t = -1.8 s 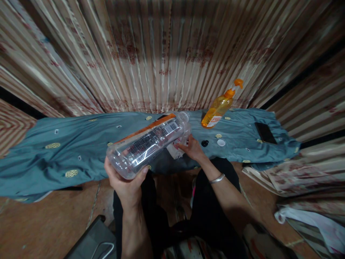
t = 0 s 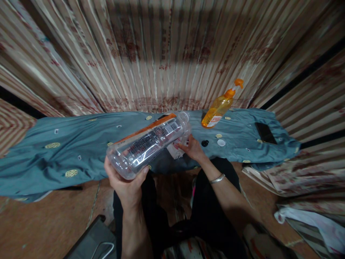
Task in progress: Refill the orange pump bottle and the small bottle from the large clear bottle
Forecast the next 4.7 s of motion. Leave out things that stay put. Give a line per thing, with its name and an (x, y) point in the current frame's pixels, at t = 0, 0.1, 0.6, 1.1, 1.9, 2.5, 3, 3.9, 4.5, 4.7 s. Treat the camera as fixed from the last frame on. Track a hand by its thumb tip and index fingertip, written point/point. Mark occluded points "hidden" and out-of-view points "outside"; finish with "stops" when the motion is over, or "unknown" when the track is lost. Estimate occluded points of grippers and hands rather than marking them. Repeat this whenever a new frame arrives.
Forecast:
left hand: (150, 165)/(114, 150) (150, 165)/(115, 150) (150, 165)/(114, 150) (149, 165)/(115, 150) (148, 164)/(114, 150) (149, 164)/(117, 148) (148, 161)/(119, 149) (143, 162)/(124, 153) (139, 163)/(124, 155) (139, 161)/(125, 154)

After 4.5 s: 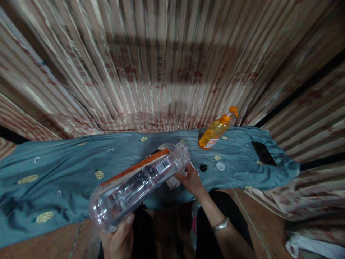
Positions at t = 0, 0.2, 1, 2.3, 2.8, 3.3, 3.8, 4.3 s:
left hand: (130, 208)/(113, 192) (129, 206)/(114, 191) (129, 211)/(109, 196) (131, 210)/(110, 198) (131, 211)/(110, 198) (131, 210)/(110, 197) (130, 211)/(112, 203) (130, 212)/(110, 201)

